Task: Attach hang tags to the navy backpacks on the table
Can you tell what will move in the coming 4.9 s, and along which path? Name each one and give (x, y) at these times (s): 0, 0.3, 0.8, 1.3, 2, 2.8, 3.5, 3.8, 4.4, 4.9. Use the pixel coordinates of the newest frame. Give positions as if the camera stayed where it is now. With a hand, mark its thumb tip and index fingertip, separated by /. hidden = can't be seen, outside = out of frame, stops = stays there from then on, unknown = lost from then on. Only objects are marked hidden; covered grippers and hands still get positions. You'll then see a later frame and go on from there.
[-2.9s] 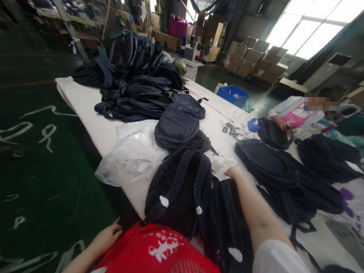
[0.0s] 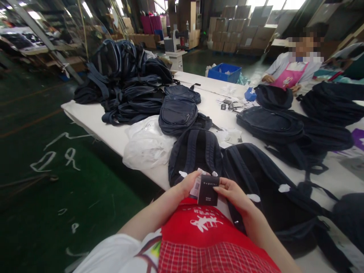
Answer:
black hang tag set: (208, 190) (203, 189) (208, 182) (211, 181) (205, 188) (207, 187) (200, 190) stops
right hand: (215, 188)/(212, 184) (209, 189)/(207, 186) (221, 177)/(218, 176) (234, 163)/(235, 170) (222, 172)/(221, 169) (221, 172)/(221, 176) (217, 170)/(217, 172) (218, 169)/(217, 171) (212, 166)/(212, 171) (213, 164)/(213, 169)

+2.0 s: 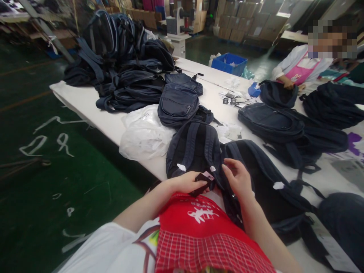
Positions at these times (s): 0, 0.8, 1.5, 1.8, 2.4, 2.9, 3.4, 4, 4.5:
black hang tag set: (204, 183) (205, 182) (199, 184) (198, 184) (195, 186) (196, 185) (193, 180) (177, 160) (166, 159)
left hand: (209, 183)/(209, 190) (207, 186)/(208, 183) (207, 176)/(212, 168) (204, 175)/(208, 173) (202, 178)/(203, 178) (204, 178)/(206, 175) (201, 168)/(198, 169) (181, 146)/(184, 150) (168, 144)/(170, 147)
right hand: (222, 168)/(222, 165) (222, 168)/(221, 172) (218, 166)/(218, 168) (219, 165)/(218, 167) (213, 162)/(212, 167) (215, 159)/(213, 164) (208, 151)/(198, 146) (196, 128)/(194, 128) (198, 130)/(198, 128)

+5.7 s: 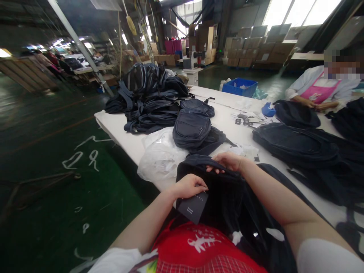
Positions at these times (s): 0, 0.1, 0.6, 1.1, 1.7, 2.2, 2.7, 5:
black hang tag set: (193, 206) (196, 205) (201, 193) (197, 191) (200, 187) (191, 190) (200, 181) hidden
navy backpack with white-wrapped buckles: (213, 193) (214, 195) (211, 195) (209, 196) (206, 198) (200, 198) (200, 198) (221, 161)
left hand: (207, 189)/(208, 191) (208, 187)/(210, 189) (202, 173)/(202, 178) (199, 172)/(199, 176) (201, 169)/(199, 173) unknown
right hand: (216, 163)/(209, 167) (215, 170)/(207, 171) (203, 176)/(198, 175) (204, 167)/(206, 168) (217, 160)/(214, 150) (193, 190)/(183, 182) (202, 173)/(199, 173) (258, 178)/(262, 175)

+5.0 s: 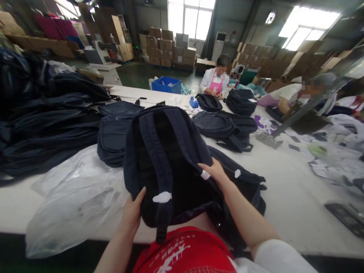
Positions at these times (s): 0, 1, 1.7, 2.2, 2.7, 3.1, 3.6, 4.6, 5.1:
navy backpack with white-wrapped buckles: (168, 163) (224, 183) (251, 207) (251, 202) (263, 199) (271, 197) (283, 185) hidden hidden
navy backpack with white-wrapped buckles: (240, 186) (240, 186) (239, 218) (229, 196) (221, 190) (228, 178) (260, 153) hidden hidden
left hand: (144, 188)/(143, 185) (189, 215)/(184, 218) (187, 218)/(183, 222) (182, 219)/(181, 222) (175, 225)/(175, 227) (212, 210)/(211, 195) (213, 196)/(218, 189) (160, 186)/(158, 177) (171, 235)/(170, 218)
right hand: (199, 164)/(202, 159) (253, 200)/(249, 202) (280, 254)/(281, 255) (247, 199)/(251, 186) (228, 213)/(229, 194) (235, 207)/(238, 189) (253, 191)/(255, 174) unknown

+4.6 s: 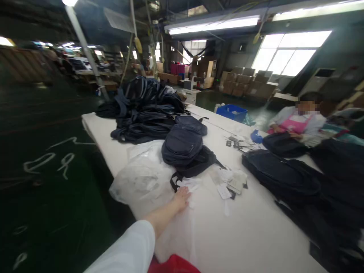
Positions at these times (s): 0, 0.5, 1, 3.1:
navy backpack with front pocket: (182, 145) (182, 145) (182, 145) outside
left hand: (189, 204)/(190, 193) (176, 270)/(183, 247) (189, 263)/(200, 254) (243, 244)/(242, 245)

